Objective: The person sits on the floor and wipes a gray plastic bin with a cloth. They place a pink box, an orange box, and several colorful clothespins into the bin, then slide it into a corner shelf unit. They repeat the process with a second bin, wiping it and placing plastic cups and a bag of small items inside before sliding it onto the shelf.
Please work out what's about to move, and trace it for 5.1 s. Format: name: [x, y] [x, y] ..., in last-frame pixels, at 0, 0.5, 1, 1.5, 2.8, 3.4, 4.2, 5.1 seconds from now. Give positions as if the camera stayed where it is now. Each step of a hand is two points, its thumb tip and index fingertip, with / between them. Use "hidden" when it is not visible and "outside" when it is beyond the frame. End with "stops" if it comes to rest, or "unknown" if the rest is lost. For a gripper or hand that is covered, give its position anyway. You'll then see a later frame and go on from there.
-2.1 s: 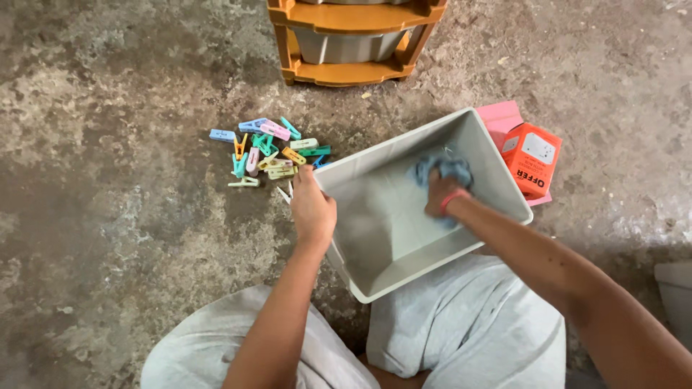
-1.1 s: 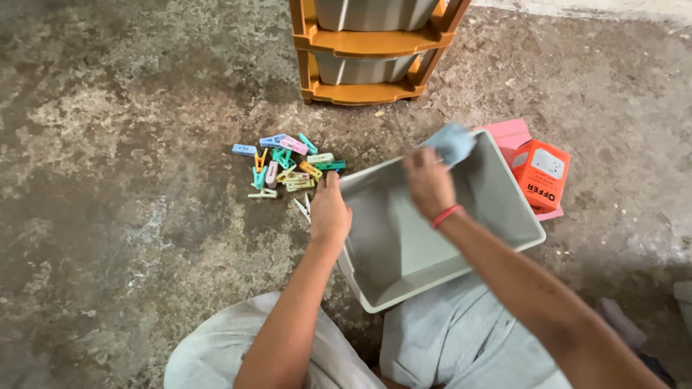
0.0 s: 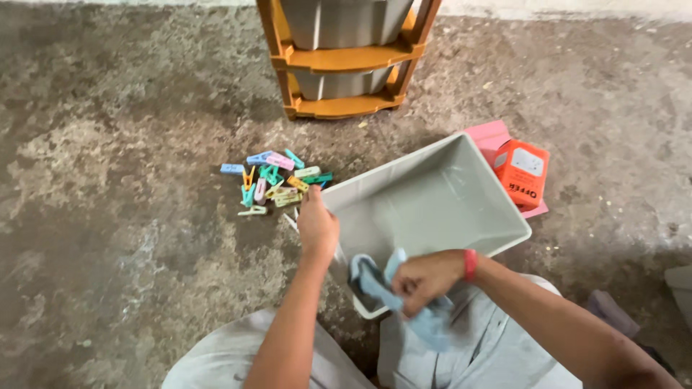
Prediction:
light blue cloth: [400, 294] [430, 203] [430, 216] [438, 224] [435, 224] [440, 192] [471, 165] [408, 313]
pink box: [490, 140] [490, 140] [490, 140] [490, 140] [513, 172] [616, 146] [565, 315] [515, 250]
orange box: [521, 173] [521, 173] [525, 171] [555, 163] [572, 187] stops
left hand: [325, 208]/[317, 186] [431, 219]/[417, 199] [429, 222]/[421, 197] [430, 235]/[432, 210] [429, 232]/[428, 208] [456, 225]/[439, 194] [483, 107]/[500, 92] [555, 296]/[594, 252]
right hand: [405, 317]/[416, 307] [440, 225]/[423, 213] [490, 193]/[560, 170] [536, 173]/[583, 163] [514, 196]/[508, 197] [605, 171]/[595, 163] [542, 333]/[521, 268] [538, 272]/[491, 257]

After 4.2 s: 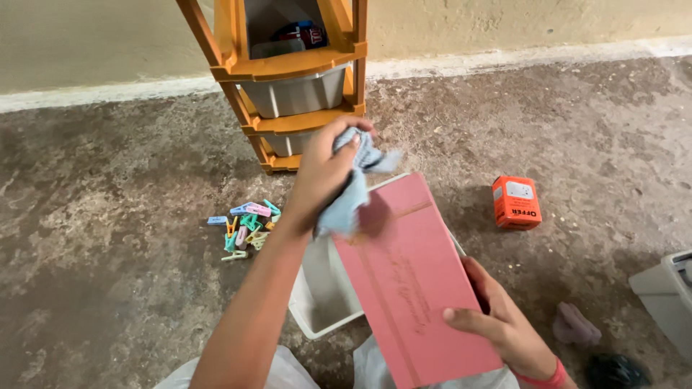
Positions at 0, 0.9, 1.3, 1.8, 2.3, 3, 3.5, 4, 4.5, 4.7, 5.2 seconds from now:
gray plastic bin: [335, 270] [335, 270] [335, 270] [335, 270] [335, 270] [335, 270] [335, 270] [335, 270] [328, 242] [339, 243] [359, 246]
light blue cloth: [355, 178] [320, 304] [475, 299] [397, 172] [403, 294] [363, 198] [370, 294] [274, 310] [274, 310] [274, 310] [282, 317]
pink box: [416, 281] [379, 258] [417, 222] [378, 293] [463, 190] [429, 272] [423, 201] [345, 243] stops
left hand: [362, 136]/[376, 124] [441, 278]/[458, 236] [466, 302]/[504, 265] [391, 113]/[413, 89] [380, 277]/[377, 232] [362, 153]/[384, 137] [360, 269]/[374, 266] [290, 250]/[257, 254] [306, 277]/[284, 269] [306, 277]/[282, 267] [307, 273]/[276, 268]
right hand: [446, 317]/[436, 267] [447, 267]/[415, 261] [471, 262]/[447, 247] [425, 298]/[429, 257] [505, 224]/[486, 205] [478, 300]/[456, 260] [455, 226]/[434, 215] [363, 247]/[356, 249] [339, 249]/[335, 258] [340, 254]/[341, 261] [351, 261]/[355, 265]

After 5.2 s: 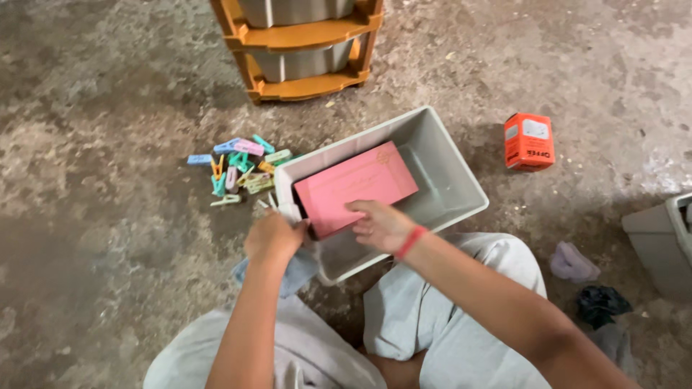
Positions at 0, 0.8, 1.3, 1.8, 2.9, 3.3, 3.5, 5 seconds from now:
gray plastic bin: [381, 194] [380, 187] [380, 187] [380, 187] [380, 187] [380, 187] [380, 192] [429, 164]
light blue cloth: [290, 273] [395, 178] [375, 174] [386, 208] [277, 238] [300, 261] stops
orange box: [529, 142] [522, 139] [526, 122] [411, 217] [416, 144] [408, 146] [408, 147] [446, 190]
left hand: [308, 223]/[271, 217] [382, 198]/[378, 180] [362, 184]/[363, 169] [391, 177]/[383, 153] [266, 198]/[242, 181] [311, 221]/[287, 234] [312, 231]/[297, 238] [334, 241]/[324, 234]
right hand: [352, 206]/[356, 210] [509, 142]/[525, 139] [531, 123]/[523, 121] [411, 233]/[398, 199] [416, 164]/[439, 129] [406, 164]/[418, 136] [416, 164]/[419, 138] [508, 159]/[514, 164]

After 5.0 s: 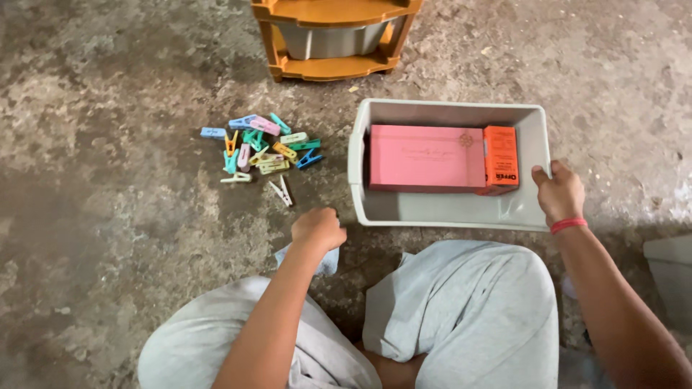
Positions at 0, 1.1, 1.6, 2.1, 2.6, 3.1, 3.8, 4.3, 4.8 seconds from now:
gray plastic bin: [449, 164] [340, 128] [416, 157] [422, 153] [429, 156] [435, 167] [435, 167] [435, 167] [449, 169]
orange box: [501, 158] [501, 158] [501, 158] [501, 158] [501, 158] [501, 158] [482, 164] [489, 144] [379, 151]
teal clothespin: hidden hidden [509, 131] [510, 145] [430, 193] [463, 196] hidden hidden hidden
left hand: [342, 233]/[332, 225] [322, 197]/[314, 187] [385, 202]/[370, 181] [405, 194]/[382, 179] [415, 207]/[413, 200] [437, 199]/[458, 212] [406, 176]/[415, 147] [408, 197]/[395, 146] [352, 179]/[335, 173]
right hand: [535, 169]/[540, 175] [474, 133]/[476, 123] [508, 142]/[505, 138] [512, 163]/[526, 140] [437, 207]/[432, 180] [463, 210]/[464, 188] [473, 181]/[503, 144] [510, 149]/[512, 132] [398, 151]/[396, 138]

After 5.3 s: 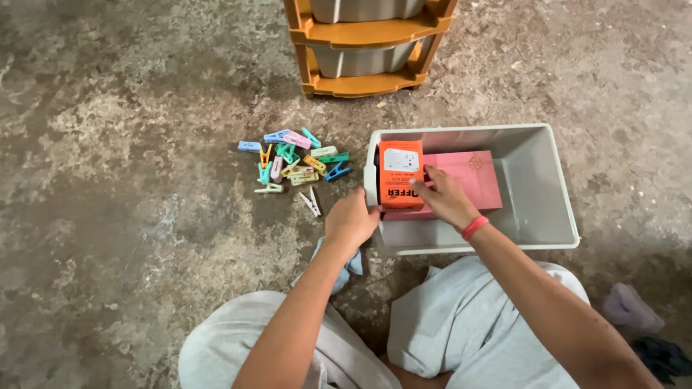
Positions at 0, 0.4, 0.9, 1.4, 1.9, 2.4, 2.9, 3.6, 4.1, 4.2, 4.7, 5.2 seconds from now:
gray plastic bin: [471, 189] [450, 204] stops
orange box: [401, 174] [385, 189] stops
teal clothespin: hidden hidden [289, 204] [291, 195] [289, 199] [332, 184] [503, 201] hidden hidden hidden hidden hidden
handful of mostly green clothespins: [295, 147] [295, 147] [295, 147] [294, 158] [292, 165] [334, 156] [525, 191] [487, 183] stops
handful of pastel clothespins: [290, 172] [290, 172] [290, 172] [290, 172] [290, 172] [290, 172] [290, 172] [290, 172] [290, 172] [290, 172] [290, 172] [307, 179]
light blue clothespin: hidden [429, 139] [429, 139] [429, 139] [429, 139] [429, 139] [429, 139] [429, 139] [416, 146] [402, 149] [300, 176] hidden
left hand: [379, 208]/[364, 201] [357, 230]/[347, 233] [288, 173]/[283, 169] [276, 166]/[280, 165] [269, 177]/[275, 172] [299, 158]/[323, 160] [495, 169]/[501, 169] [495, 187]/[504, 189] [375, 181]/[366, 168] [323, 174]/[316, 164] [288, 151]/[305, 157] [284, 186]/[254, 162]
right hand: [412, 183]/[415, 170] [403, 191]/[409, 168] [305, 213]/[279, 168] [287, 175]/[274, 157] [289, 175]/[285, 162] [330, 155]/[327, 141] [520, 187]/[518, 168] [517, 155]/[512, 143] [421, 148]/[429, 137] [422, 149]/[429, 143] [308, 175]/[298, 158] [331, 204]/[323, 149]

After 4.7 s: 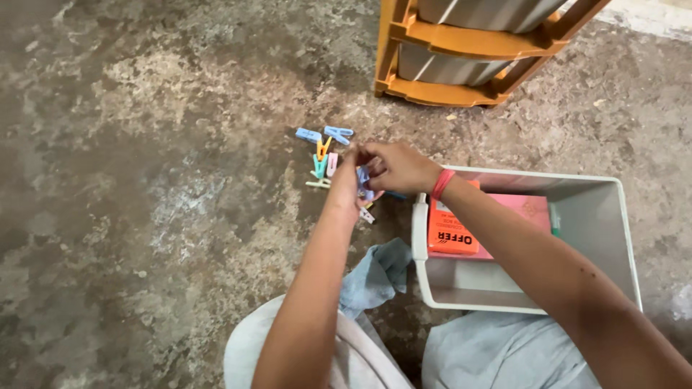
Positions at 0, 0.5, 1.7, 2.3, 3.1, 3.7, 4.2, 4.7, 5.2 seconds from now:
handful of pastel clothespins: [333, 173] [358, 180] [362, 160] [614, 252] [571, 257] stops
light blue clothespin: [364, 182] hidden hidden [590, 247] [546, 278] stops
bright blue clothespin: [389, 191] [389, 191] [389, 191] [389, 191] [389, 191] [360, 162] [335, 137] [353, 158] [622, 218]
light blue clothespin: [338, 134] [338, 134] [338, 134] [338, 134] [338, 134] [338, 134] [331, 130] [346, 144] [638, 202]
yellow and pale blue clothespin pair: [316, 140] [316, 140] [316, 140] [316, 140] [316, 140] [314, 138] [310, 140] [318, 151] [556, 216]
left hand: [353, 152]/[368, 161] [336, 184]/[311, 154] [342, 165]/[335, 147] [607, 263]/[598, 220] [572, 253]/[582, 235] [341, 170]/[329, 122] [327, 157]/[328, 138] [316, 157]/[315, 144] [575, 226]/[563, 214]
right hand: [374, 183]/[365, 163] [379, 212]/[380, 153] [367, 187]/[370, 158] [608, 273]/[626, 242] [602, 273]/[613, 246] [379, 193]/[378, 173] [346, 153]/[325, 115] [351, 172]/[343, 147] [618, 234]/[630, 201]

